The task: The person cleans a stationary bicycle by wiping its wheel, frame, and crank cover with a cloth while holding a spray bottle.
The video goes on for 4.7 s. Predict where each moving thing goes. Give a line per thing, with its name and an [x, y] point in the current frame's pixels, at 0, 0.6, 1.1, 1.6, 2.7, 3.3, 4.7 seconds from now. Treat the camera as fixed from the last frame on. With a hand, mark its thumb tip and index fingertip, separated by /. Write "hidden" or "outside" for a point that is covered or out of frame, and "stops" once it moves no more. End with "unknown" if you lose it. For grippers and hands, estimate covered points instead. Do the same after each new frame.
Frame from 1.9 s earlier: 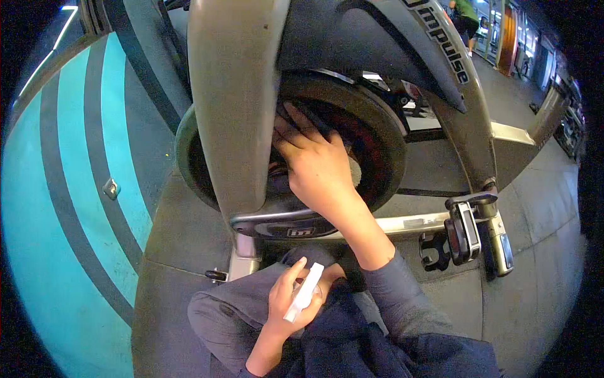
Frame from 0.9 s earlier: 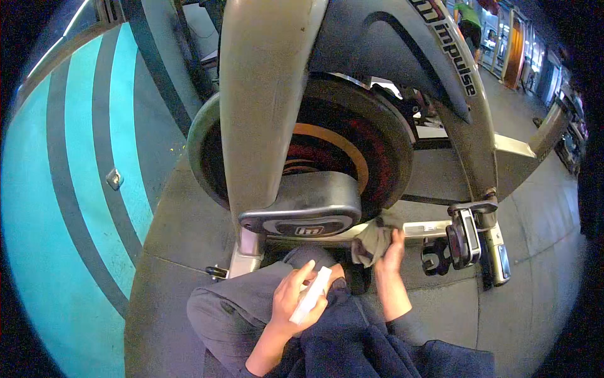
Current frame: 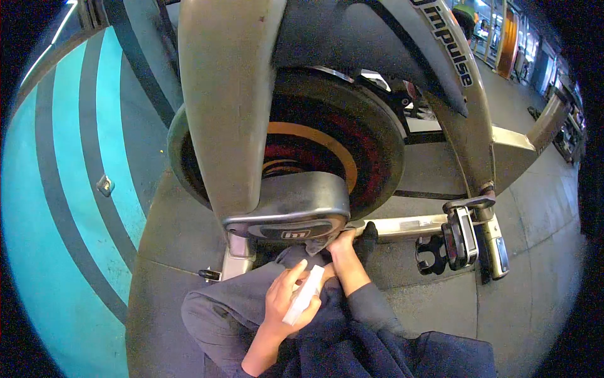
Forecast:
gray cleaning cloth: [324, 240] [341, 237] [353, 230] [358, 227] [356, 231] [387, 236] [304, 165]
clear spray bottle with white nozzle: [302, 300] [307, 301] [303, 301] [304, 298] [292, 271] [279, 283] [278, 286]
left hand: [314, 291]/[302, 260] [320, 292]/[310, 262] [317, 294]/[305, 262] [314, 289]/[300, 259] [301, 264]/[272, 215] [289, 275]/[268, 237] [287, 284]/[268, 245]
right hand: [354, 212]/[333, 202] [373, 210]/[361, 197] [378, 208]/[364, 195] [377, 194]/[364, 180] [377, 207]/[363, 197] [402, 208]/[383, 189] [290, 179]/[302, 131]

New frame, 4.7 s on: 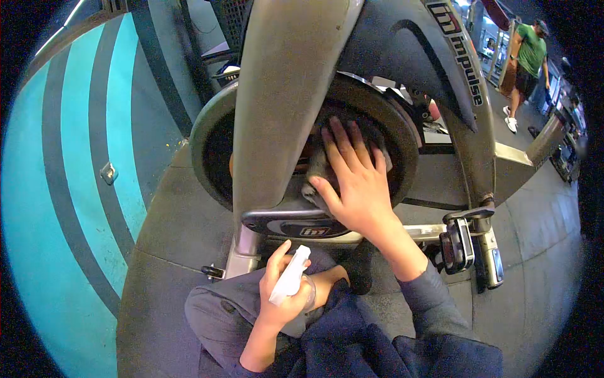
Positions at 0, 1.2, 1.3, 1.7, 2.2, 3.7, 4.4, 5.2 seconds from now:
gray cleaning cloth: [330, 165] [357, 151] [369, 157] [357, 147] [361, 151] [352, 145] [336, 134] [348, 142]
clear spray bottle with white nozzle: [293, 283] [296, 289] stops
left hand: [301, 280]/[287, 241] [306, 283]/[294, 247] [305, 284]/[293, 248] [312, 286]/[299, 249] [311, 284]/[298, 249] [305, 287]/[293, 249] [313, 287]/[299, 251] [308, 287]/[295, 251]
right hand: [316, 178]/[330, 134] [348, 169]/[335, 150] [354, 174]/[347, 156] [366, 167]/[336, 143] [356, 171]/[344, 148] [350, 165]/[341, 142] [336, 158]/[324, 135] [345, 165]/[338, 143]

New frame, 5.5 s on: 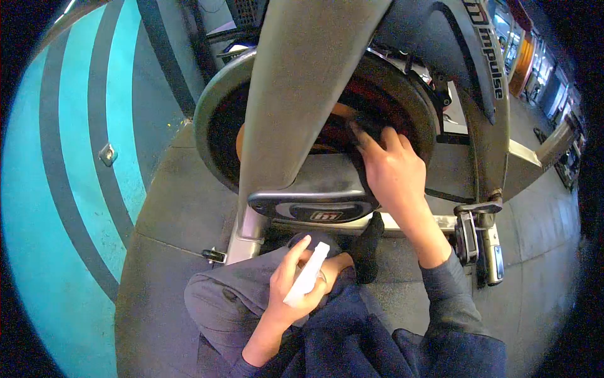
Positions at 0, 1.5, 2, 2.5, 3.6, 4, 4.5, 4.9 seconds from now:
gray cleaning cloth: [371, 128] [352, 116] [365, 125] [373, 129] [375, 126] [357, 114] [363, 120] [363, 123]
right hand: [368, 153]/[358, 129] [349, 141]/[339, 118] [361, 149]/[351, 125] [369, 152]/[362, 128] [367, 148]/[365, 133] [352, 140]/[340, 114] [358, 144]/[348, 122] [360, 144]/[351, 124]

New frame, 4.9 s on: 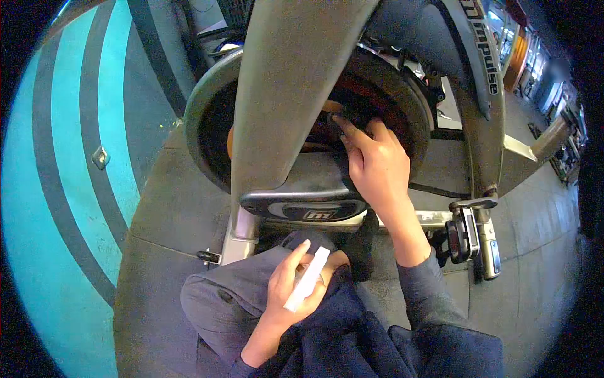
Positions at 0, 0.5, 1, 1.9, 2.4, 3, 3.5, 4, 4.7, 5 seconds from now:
gray cleaning cloth: [355, 120] [360, 114] [368, 108] [351, 123] [368, 128] [382, 133] [338, 110] [397, 142] [392, 155] [389, 140]
left hand: [317, 276]/[304, 240] [317, 279]/[303, 243] [318, 280]/[306, 244] [318, 277]/[304, 242] [313, 281]/[297, 245] [313, 281]/[298, 246] [320, 282]/[310, 247] [321, 281]/[312, 245] [322, 285]/[311, 253] [325, 288]/[313, 253]
right hand: [353, 141]/[343, 122] [357, 137]/[350, 121] [365, 132]/[355, 113] [355, 143]/[341, 127] [366, 146]/[357, 130] [376, 153]/[370, 131] [337, 132]/[331, 123] [388, 153]/[391, 135] [393, 160]/[398, 138] [381, 152]/[382, 133]

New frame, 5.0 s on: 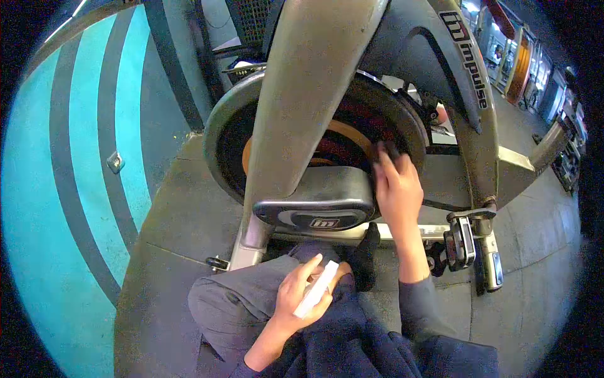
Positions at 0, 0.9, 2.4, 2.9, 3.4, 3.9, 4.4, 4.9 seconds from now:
gray cleaning cloth: [388, 156] [370, 147] [370, 145] [368, 141] [396, 208] [340, 250] [334, 203] [345, 199]
clear spray bottle with white nozzle: [314, 294] [314, 296] [315, 296] [311, 297] [305, 296] [259, 302] [274, 309] [275, 303]
left hand: [328, 289]/[317, 256] [328, 291]/[318, 259] [327, 292]/[316, 257] [324, 293]/[313, 259] [319, 293]/[304, 257] [270, 290]/[238, 258] [288, 295]/[262, 262] [289, 292]/[245, 229]
right hand: [381, 167]/[382, 149] [370, 165]/[362, 150] [366, 162]/[359, 142] [365, 160]/[361, 146] [404, 202]/[407, 175] [353, 233]/[351, 205] [335, 231]/[323, 195] [320, 237]/[327, 196]

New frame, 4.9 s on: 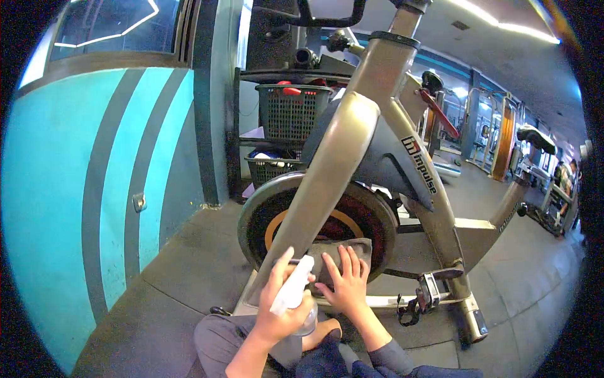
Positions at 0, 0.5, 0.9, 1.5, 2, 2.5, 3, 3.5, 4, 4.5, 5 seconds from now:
gray cleaning cloth: [338, 258] [351, 256] [348, 257] [401, 130] [346, 122] [348, 142] [306, 226] [338, 126] [305, 222] [329, 143] [335, 154]
clear spray bottle with white nozzle: [297, 298] [324, 250] [308, 244] [290, 309] [303, 308] [303, 308] [297, 316] stops
left hand: [305, 294]/[289, 250] [335, 232]/[326, 174] [319, 228]/[302, 172] [304, 303]/[307, 269] [311, 311]/[320, 278] [314, 309]/[319, 281] [308, 319]/[318, 293] [307, 312]/[314, 289] [305, 313]/[312, 292] [305, 316]/[314, 297] [308, 315]/[315, 297]
right hand: [318, 285]/[326, 254] [321, 285]/[329, 258] [316, 287]/[327, 257] [392, 153]/[405, 107] [336, 126]/[337, 102] [327, 160]/[321, 131] [290, 249]/[273, 229] [327, 134]/[327, 116] [282, 244]/[280, 234] [324, 162]/[311, 128] [318, 174]/[311, 150]

